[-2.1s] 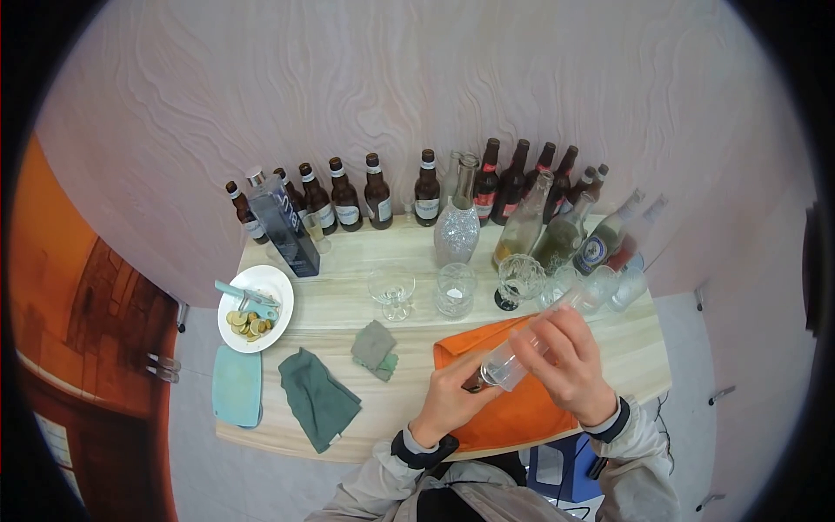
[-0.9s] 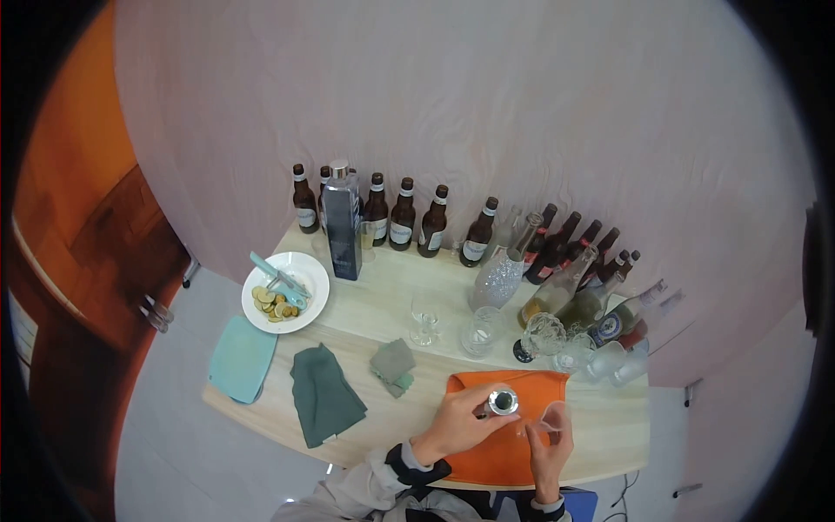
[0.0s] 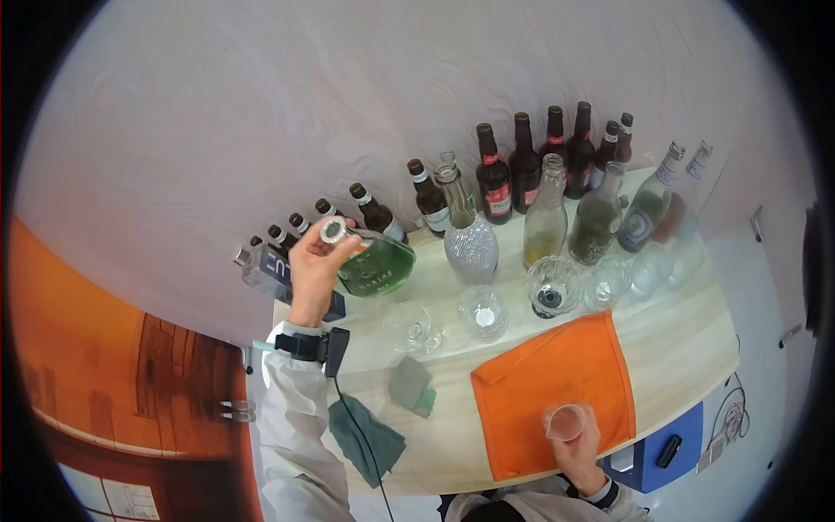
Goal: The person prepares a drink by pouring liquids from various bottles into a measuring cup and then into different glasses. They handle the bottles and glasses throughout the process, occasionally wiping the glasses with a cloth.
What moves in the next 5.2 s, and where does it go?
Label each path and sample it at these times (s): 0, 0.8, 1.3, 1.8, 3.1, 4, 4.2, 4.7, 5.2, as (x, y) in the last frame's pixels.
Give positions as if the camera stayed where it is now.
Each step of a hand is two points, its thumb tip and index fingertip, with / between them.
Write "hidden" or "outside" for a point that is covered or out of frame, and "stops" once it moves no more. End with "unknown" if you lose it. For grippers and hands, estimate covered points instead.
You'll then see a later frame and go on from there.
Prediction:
wide decanter of green liquid with silver neck: (370, 261) (401, 270) stops
clear plastic measuring cup: (564, 423) (541, 424) (447, 454) (320, 366) (326, 357) stops
clear glass tumbler: (673, 265) (673, 265) (673, 265) (673, 265) (673, 265) (697, 303) (609, 381) (538, 395) (536, 394)
left hand: (355, 241)/(349, 222) (384, 259)/(370, 231) (459, 466)/(440, 429) (335, 362)/(315, 353) (481, 399)/(488, 388) (463, 436)/(465, 439) (473, 433)/(472, 432) (542, 425)/(526, 369) (543, 419)/(536, 370)
right hand: (549, 430)/(562, 414) (521, 435)/(536, 413) (453, 468)/(456, 436) (558, 434)/(563, 424) (631, 415)/(639, 400) (681, 313)/(707, 284) (593, 400)/(621, 349) (545, 416)/(566, 368) (684, 171)/(692, 165)

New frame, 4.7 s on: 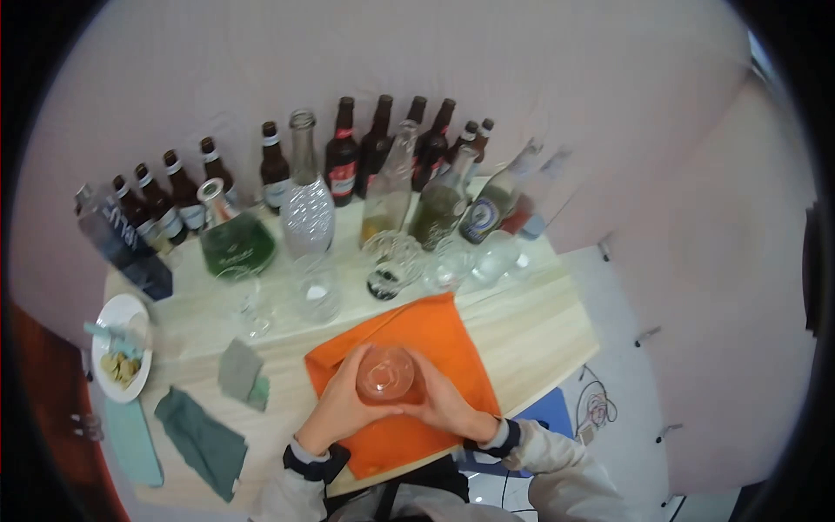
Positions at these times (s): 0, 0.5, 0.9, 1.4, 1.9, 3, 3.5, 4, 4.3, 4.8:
clear glass tumbler: (386, 375) (383, 377) (384, 377) (385, 382) (391, 394) (383, 389) (381, 388) (379, 386) (380, 392) (377, 384)
clear bottle of red liquid: (531, 202) (531, 200) (540, 195) (547, 304) (495, 359) (502, 346) (503, 345) (495, 353) (488, 367) (572, 311)
left hand: (397, 408)/(368, 347) (397, 402)/(380, 349) (396, 399)/(380, 347) (398, 409)/(378, 355) (404, 428)/(387, 365) (399, 418)/(375, 356) unknown
right hand: (398, 399)/(412, 346) (539, 171)/(548, 169) (565, 148)/(562, 157) (513, 299)/(528, 306) (447, 381)/(452, 376) (448, 377)/(452, 366) (449, 378)/(453, 365) (441, 376)/(448, 365) (439, 381)/(447, 374) (584, 258)/(583, 268)

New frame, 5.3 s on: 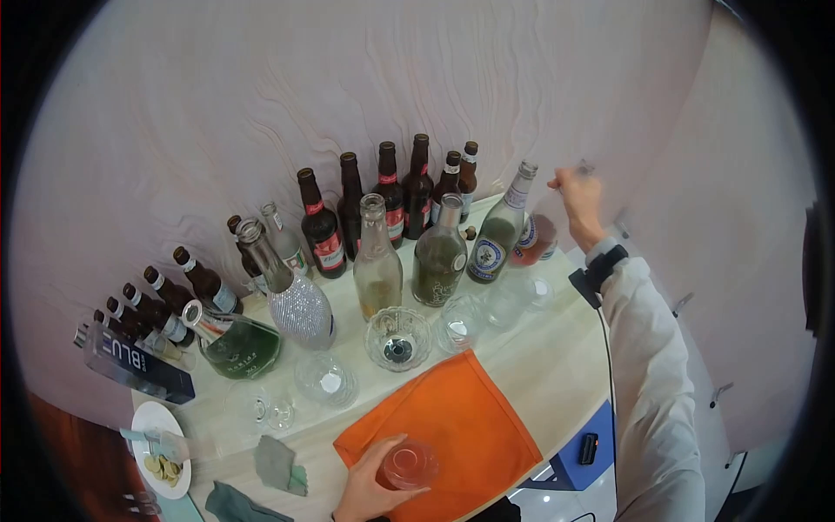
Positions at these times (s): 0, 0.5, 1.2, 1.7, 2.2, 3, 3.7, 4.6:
clear glass tumbler: (408, 466) (403, 462) (408, 458) (557, 356) (547, 276) (551, 287) stops
clear bottle of red liquid: (544, 228) (532, 229) (527, 235) stops
clear glass tumbler: (504, 301) (504, 301) (504, 301) (504, 301) (504, 301) (510, 297) (433, 456) (393, 465)
left hand: (429, 488)/(404, 439) (425, 482)/(398, 436) (396, 498)/(375, 463) (323, 509)/outside (320, 506)/outside (328, 488)/(340, 484) (435, 488)/(405, 432) (415, 487)/(383, 438)
right hand: (560, 171)/(555, 180) (534, 171)/(532, 188) (411, 490)/(413, 430) (542, 377)/(569, 335) (539, 284)/(561, 262) (498, 311)/(529, 272) (430, 486)/(438, 431) (494, 184)/(501, 191)

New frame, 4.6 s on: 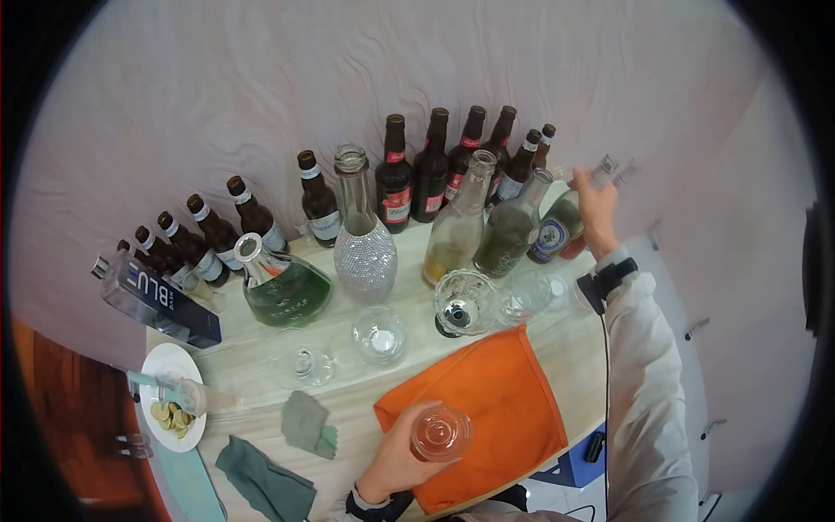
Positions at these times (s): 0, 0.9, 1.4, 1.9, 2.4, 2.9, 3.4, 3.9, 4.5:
clear glass tumbler: (440, 433) (443, 458) (439, 463) (438, 464) (431, 473) (434, 462) (453, 455) (452, 445) (469, 459)
clear blue-label bottle of pale green liquid: (561, 222) (563, 409) (574, 399) (578, 399) (563, 410) (630, 368) (577, 225) (559, 222) (560, 225)
left hand: (459, 459)/(435, 404) (463, 476)/(443, 420) (463, 474)/(445, 422) (462, 472)/(445, 420) (464, 483)/(445, 425) (458, 476)/(434, 416) (464, 472)/(446, 416) (463, 466)/(442, 410) (467, 472)/(459, 420)
right hand: (573, 170)/(575, 178) (523, 436)/(524, 427) (526, 431)/(522, 421) (531, 428)/(526, 421) (523, 436)/(520, 427) (626, 335)/(632, 337) (591, 174)/(592, 182) (568, 173)/(573, 180) (454, 484)/(471, 414)

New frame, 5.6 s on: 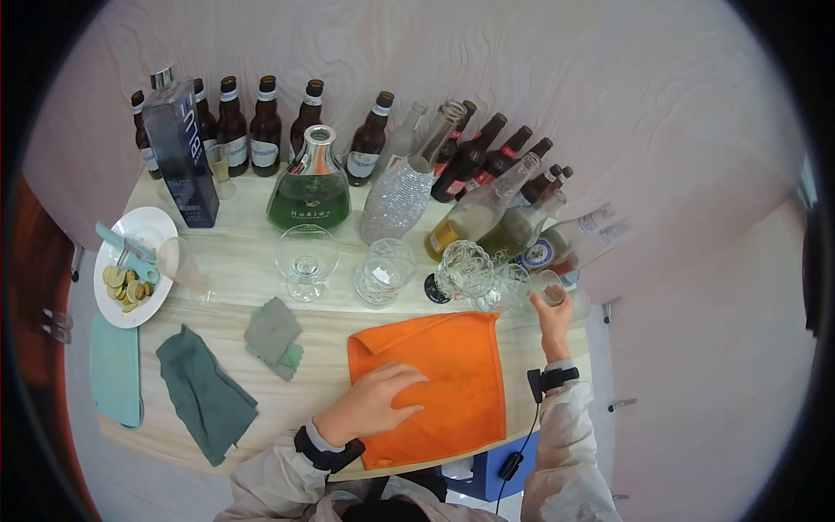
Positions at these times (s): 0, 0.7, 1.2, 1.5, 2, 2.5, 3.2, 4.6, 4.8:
patterned cut-glass tumbler: (506, 288) (506, 288) (506, 288) (510, 290) (492, 336) (430, 387) (419, 377) (427, 396) (428, 396)
round-shouldered bottle of olive liquid: (515, 231) (515, 231) (515, 231) (515, 231) (515, 231) (515, 231) (513, 234) (523, 392) (526, 392)
left hand: (421, 409)/(426, 380) (418, 404)/(421, 381) (418, 403)/(422, 381) (415, 398)/(417, 377) (415, 400)/(417, 378) (428, 417)/(423, 354) (421, 405)/(414, 348) (430, 421)/(427, 362) (430, 419)/(427, 362)
right hand: (532, 294)/(548, 286) (530, 294)/(553, 288) (506, 314)/(540, 297) (489, 298)/(521, 282) (473, 347)/(505, 319) (422, 422)/(441, 357) (537, 199)/(532, 205) (484, 399)/(490, 389) (484, 400)/(492, 389)

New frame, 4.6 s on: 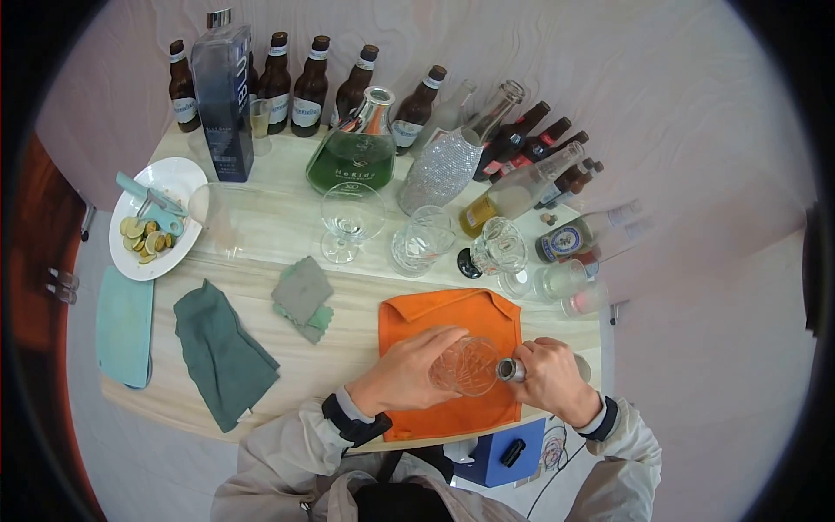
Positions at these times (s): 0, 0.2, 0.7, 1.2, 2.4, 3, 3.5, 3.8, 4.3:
patterned cut-glass tumbler: (463, 365) (464, 365) (464, 366) (464, 367) (441, 356) (437, 361) (441, 360) (450, 360) (520, 340)
round-shouldered bottle of olive liquid: (551, 369) (553, 370) (557, 369) (560, 368) (635, 292) (551, 220) stops
right hand: (513, 374)/(519, 365) (512, 375)/(521, 365) (512, 376)/(523, 366) (518, 376)/(527, 369) (648, 261)/(643, 265) (568, 186)/(566, 195) (566, 203)/(582, 200) (481, 379)/(516, 328) (503, 351)/(533, 319)

